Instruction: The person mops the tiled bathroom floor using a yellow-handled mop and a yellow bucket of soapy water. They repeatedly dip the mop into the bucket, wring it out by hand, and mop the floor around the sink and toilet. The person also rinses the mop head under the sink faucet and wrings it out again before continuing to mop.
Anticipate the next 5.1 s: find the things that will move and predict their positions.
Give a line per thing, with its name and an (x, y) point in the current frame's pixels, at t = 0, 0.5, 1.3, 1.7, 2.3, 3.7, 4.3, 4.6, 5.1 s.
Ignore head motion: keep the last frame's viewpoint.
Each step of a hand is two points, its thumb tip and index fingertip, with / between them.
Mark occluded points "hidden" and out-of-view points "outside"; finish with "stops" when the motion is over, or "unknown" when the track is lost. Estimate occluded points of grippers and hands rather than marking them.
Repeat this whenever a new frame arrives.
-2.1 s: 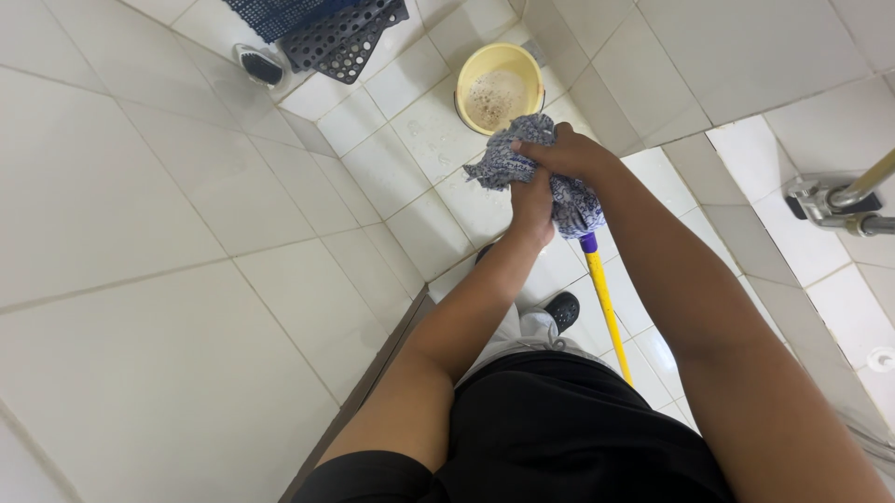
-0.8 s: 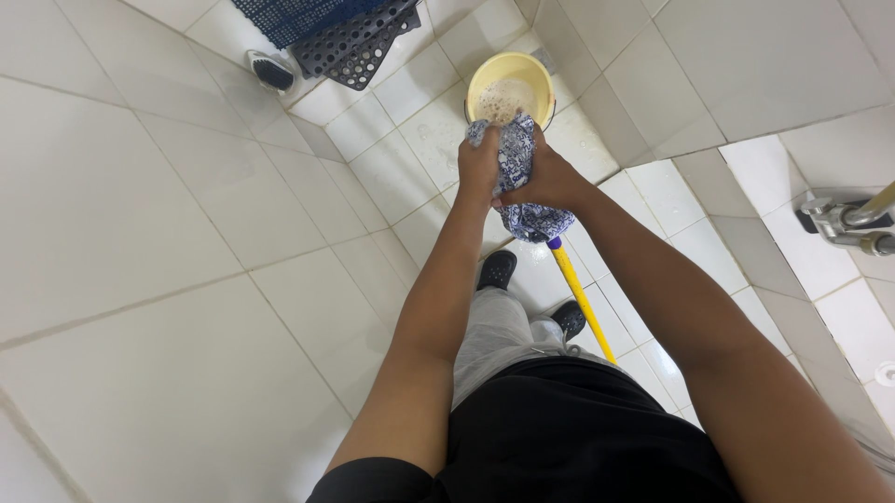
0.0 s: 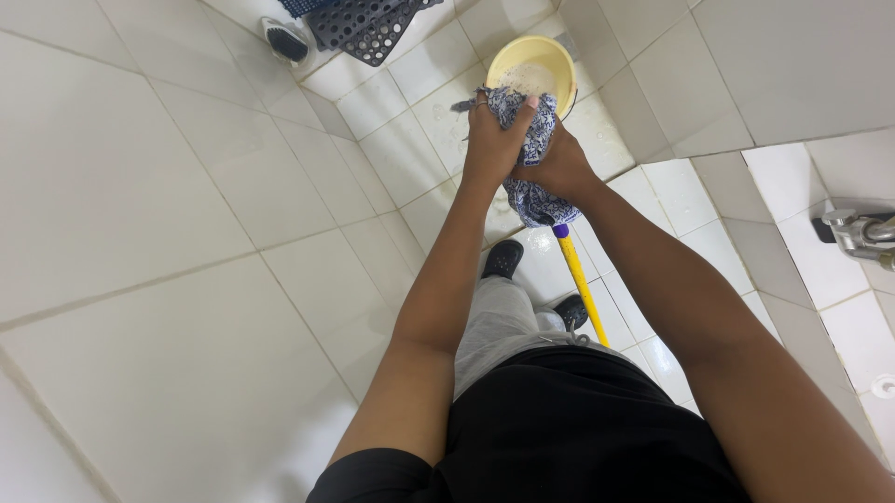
yellow-handled mop with blue-white head: (561, 229) (546, 229) (548, 222) (569, 208) (582, 239) (582, 237) (595, 239) (591, 238) (585, 235)
left hand: (534, 100)/(493, 92) (500, 106)/(501, 101) (491, 97)/(500, 92) (521, 106)/(493, 97) (536, 120)/(538, 127) (561, 136)/(549, 123) (564, 136)/(562, 124) (559, 121)/(559, 96) (559, 106)/(564, 102)
right hand: (507, 179)/(531, 116) (496, 170)/(534, 109) (514, 91)/(515, 103) (577, 54)/(570, 66) (554, 173)/(594, 141) (580, 139)/(589, 153) (584, 130)/(611, 96) (580, 122)/(605, 99) (582, 114)/(599, 91)

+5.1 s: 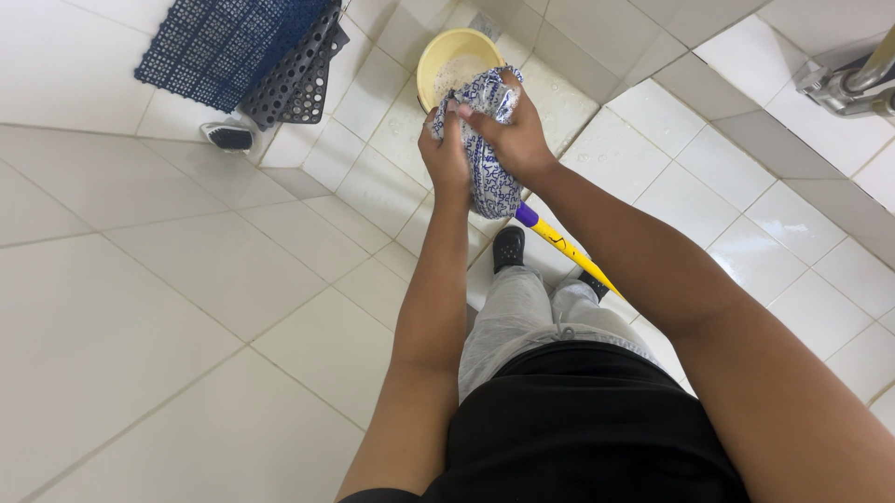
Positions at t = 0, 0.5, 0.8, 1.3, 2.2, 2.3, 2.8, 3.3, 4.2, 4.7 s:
yellow-handled mop with blue-white head: (526, 215) (489, 213) (471, 198) (501, 203) (534, 182) (528, 185) (509, 183) (509, 153) (524, 183) (502, 186)
left hand: (450, 105)/(458, 98) (407, 122)/(418, 117) (365, 148)/(379, 140) (408, 185)/(419, 183) (442, 160)/(450, 162) (438, 163)/(444, 166) (426, 168)/(423, 172) (488, 155)/(456, 166) (515, 158)/(511, 163) (489, 160)/(490, 166)
right hand: (463, 109)/(474, 79) (457, 117)/(466, 75) (492, 118)/(508, 90) (518, 183)/(520, 166) (531, 196)/(531, 193) (527, 199)/(528, 193) (503, 198)/(508, 192) (506, 166)/(513, 160) (530, 202)/(540, 177) (527, 211)/(532, 178)

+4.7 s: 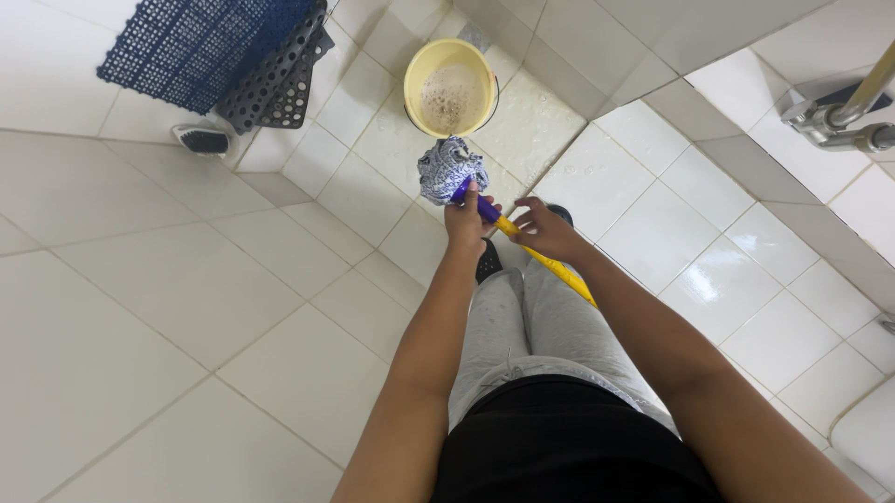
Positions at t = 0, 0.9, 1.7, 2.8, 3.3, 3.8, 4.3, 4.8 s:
yellow-handled mop with blue-white head: (487, 211) (462, 199) (527, 146) (611, 52) (604, 27) (555, 31) (487, 57) (477, 86)
left hand: (474, 185)/(475, 190) (419, 171)/(446, 173) (478, 91)/(501, 103) outside/(575, 12) outside outside outside/(452, 13) (438, 26)/(439, 32)
right hand: (512, 239)/(517, 205) (516, 254)/(529, 261) (554, 240)/(568, 246) (658, 150)/(674, 159) (660, 121)/(673, 129) (620, 117)/(628, 123) (547, 137)/(553, 143) (521, 139)/(526, 130)

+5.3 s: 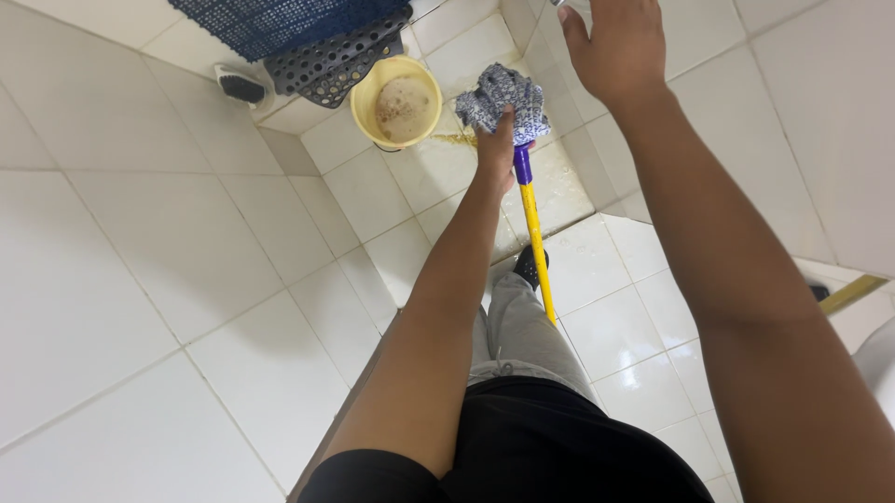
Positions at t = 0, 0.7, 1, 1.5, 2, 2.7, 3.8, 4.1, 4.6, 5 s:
yellow-handled mop with blue-white head: (523, 166) (526, 154) (528, 139) (526, 133) (527, 128) (521, 131) (531, 145) (537, 137) (532, 131) (541, 127)
left hand: (510, 108)/(506, 106) (515, 91)/(519, 93) (516, 74)/(517, 76) (509, 69)/(511, 73) (506, 47)/(488, 63) (510, 7)/(504, 30) (508, 29)/(497, 35) (493, 41)/(468, 38) (549, 29)/(516, 21) (518, 24)/(519, 19)
right hand: (571, 17)/outside outside (582, 5)/outside (538, 67)/(565, 57) (517, 44)/(531, 20) (534, 21)/(535, 22) (544, 38)/(547, 27) (567, 36)/(576, 22) (538, 47)/(542, 0) outside

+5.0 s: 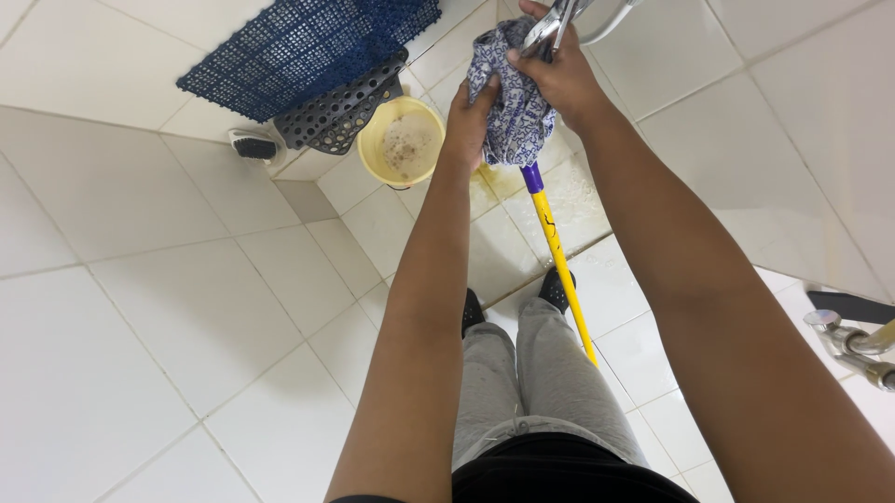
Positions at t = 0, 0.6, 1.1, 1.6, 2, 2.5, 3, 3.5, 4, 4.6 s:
yellow-handled mop with blue-white head: (533, 177) (527, 176) (528, 152) (527, 176) (515, 190) (513, 194) (509, 192) (518, 190) (523, 184) (537, 179)
left hand: (496, 79)/(499, 70) (502, 100)/(477, 80) (512, 76)/(505, 74) (479, 79)/(484, 84) (492, 91)/(488, 56) (481, 108)/(485, 80) (505, 92)/(495, 66) (498, 57)/(505, 64) (525, 112)/(503, 78) (494, 82)/(478, 82)
right hand: (508, 58)/(525, 6) (532, 49)/(536, 52) (513, 77)/(558, 26) (511, 94)/(552, 48) (515, 110)/(512, 77) (520, 88)/(516, 68) (524, 103)/(528, 50) (537, 73)/(527, 68) (569, 57)/(559, 65) (522, 139)/(554, 79)

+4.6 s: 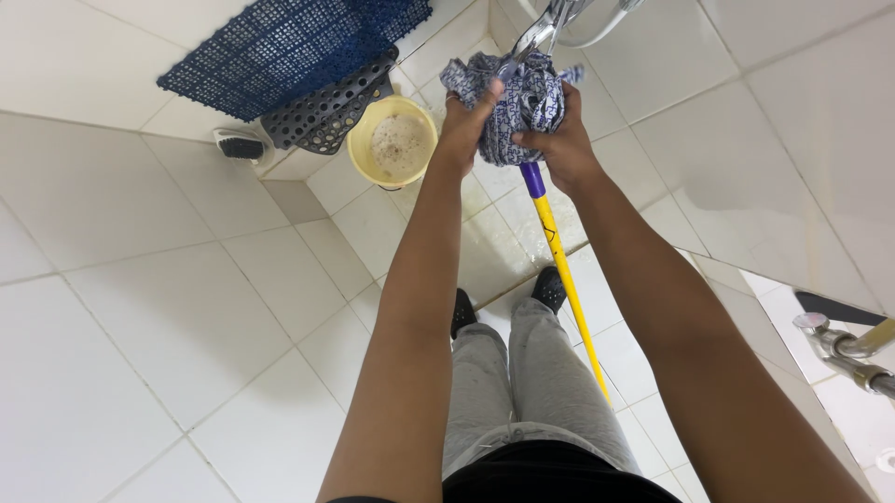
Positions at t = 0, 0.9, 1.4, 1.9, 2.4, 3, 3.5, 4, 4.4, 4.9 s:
yellow-handled mop with blue-white head: (533, 180) (537, 179) (504, 160) (514, 156) (529, 180) (531, 181) (519, 190) (518, 177) (523, 187) (542, 172)
left hand: (489, 83)/(472, 81) (489, 141)/(477, 97) (493, 99)/(417, 101) (486, 102)/(464, 68) (502, 96)/(504, 80) (467, 86)/(475, 85) (497, 78)/(467, 66) (481, 80)/(467, 66) (472, 77)/(472, 73) (528, 82)/(512, 47)
right hand: (517, 140)/(550, 79) (551, 104)/(573, 56) (507, 81)/(521, 45) (520, 53)/(536, 43) (541, 82)/(547, 79) (532, 101)/(563, 73) (505, 115)/(515, 99) (509, 81)/(514, 40) (520, 54)/(513, 56) (529, 54)/(527, 34)

